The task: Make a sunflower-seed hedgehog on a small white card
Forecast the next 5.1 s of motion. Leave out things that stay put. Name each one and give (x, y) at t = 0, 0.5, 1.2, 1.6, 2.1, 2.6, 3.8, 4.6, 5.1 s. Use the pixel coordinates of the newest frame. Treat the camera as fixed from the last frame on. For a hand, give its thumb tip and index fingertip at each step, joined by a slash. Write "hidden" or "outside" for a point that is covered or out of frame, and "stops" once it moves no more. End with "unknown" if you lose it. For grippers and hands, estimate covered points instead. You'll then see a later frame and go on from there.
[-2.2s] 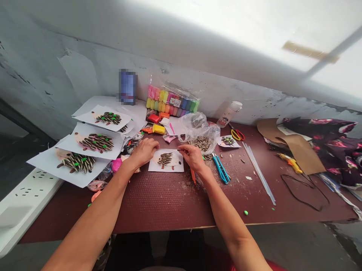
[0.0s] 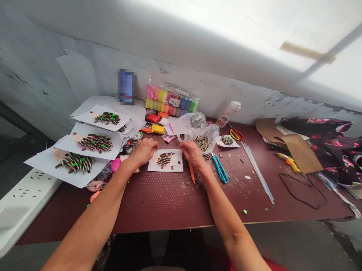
striped sunflower seed: hidden hidden (182, 143) (178, 153) (175, 155) (173, 155) hidden hidden hidden
right hand: (182, 148)/(177, 148) (187, 144)/(185, 145) (186, 147)/(181, 144) (181, 153)/(178, 154) (179, 154)/(176, 155) (177, 155)/(174, 156) (184, 150)/(180, 151) (188, 143)/(187, 144) (190, 144)/(189, 144)

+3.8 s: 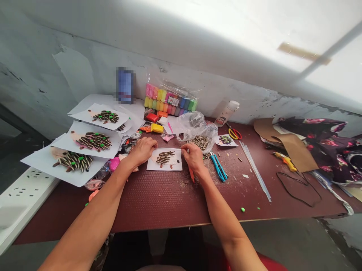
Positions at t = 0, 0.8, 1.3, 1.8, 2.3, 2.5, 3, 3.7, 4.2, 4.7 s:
striped sunflower seed: hidden hidden hidden (183, 144) (172, 155) (171, 156) (170, 156) (170, 156) hidden hidden
right hand: (183, 150)/(179, 150) (187, 142)/(186, 143) (189, 143)/(188, 143) (186, 146)/(184, 146) (176, 155)/(172, 155) (176, 155)/(172, 155) (173, 155)/(170, 155) (172, 155)/(169, 156) (186, 146)/(183, 148) (185, 144)/(184, 144)

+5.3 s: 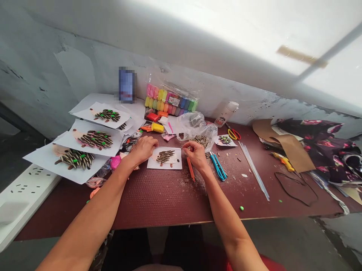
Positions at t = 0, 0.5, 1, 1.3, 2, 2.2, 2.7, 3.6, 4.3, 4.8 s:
striped sunflower seed: (182, 148) (173, 156) (172, 155) (171, 155) (171, 155) (170, 155) hidden hidden hidden hidden
right hand: (185, 149)/(182, 148) (176, 156)/(173, 156) (174, 156)/(171, 156) (174, 156)/(171, 156) (173, 157)/(170, 158) (173, 157)/(170, 158) (189, 148)/(184, 148) (187, 149)/(185, 149) (184, 147)/(180, 146) (183, 150)/(179, 150)

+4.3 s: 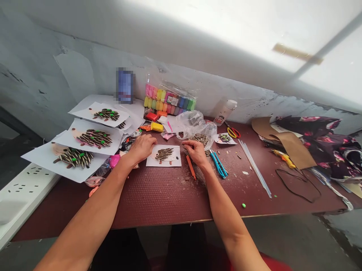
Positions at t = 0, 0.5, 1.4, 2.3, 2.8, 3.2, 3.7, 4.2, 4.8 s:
striped sunflower seed: (181, 144) (180, 147) (176, 148) (173, 149) stops
right hand: (184, 145)/(180, 144) (183, 148)/(179, 148) (180, 150)/(176, 150) (176, 149)/(172, 150) (177, 150)/(173, 150) (175, 148)/(171, 147) (173, 147)/(170, 147) (171, 146)/(169, 149) (171, 147)/(169, 150)

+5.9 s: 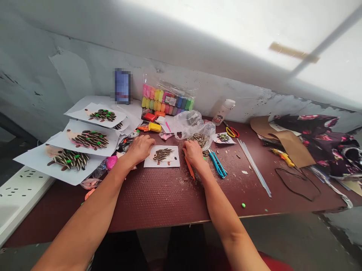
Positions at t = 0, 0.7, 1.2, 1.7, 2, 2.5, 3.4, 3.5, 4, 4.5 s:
striped sunflower seed: hidden hidden (180, 146) (179, 145) (179, 145) (176, 149) (172, 151) stops
right hand: (184, 148)/(182, 149) (186, 147)/(181, 146) (183, 147)/(179, 147) (181, 147)/(177, 146) (180, 147)/(177, 144) (180, 149)/(175, 149) (176, 152)/(172, 152) stops

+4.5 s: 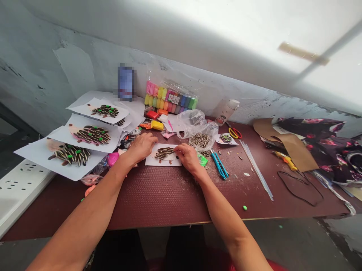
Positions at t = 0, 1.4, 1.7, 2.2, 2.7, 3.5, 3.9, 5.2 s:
right hand: (177, 151)/(172, 152) (176, 150)/(171, 152) (176, 151)/(171, 152) (179, 147)/(176, 148) (182, 148)/(178, 146) (186, 146)/(181, 145) (185, 147)/(181, 145) (189, 147)/(187, 147)

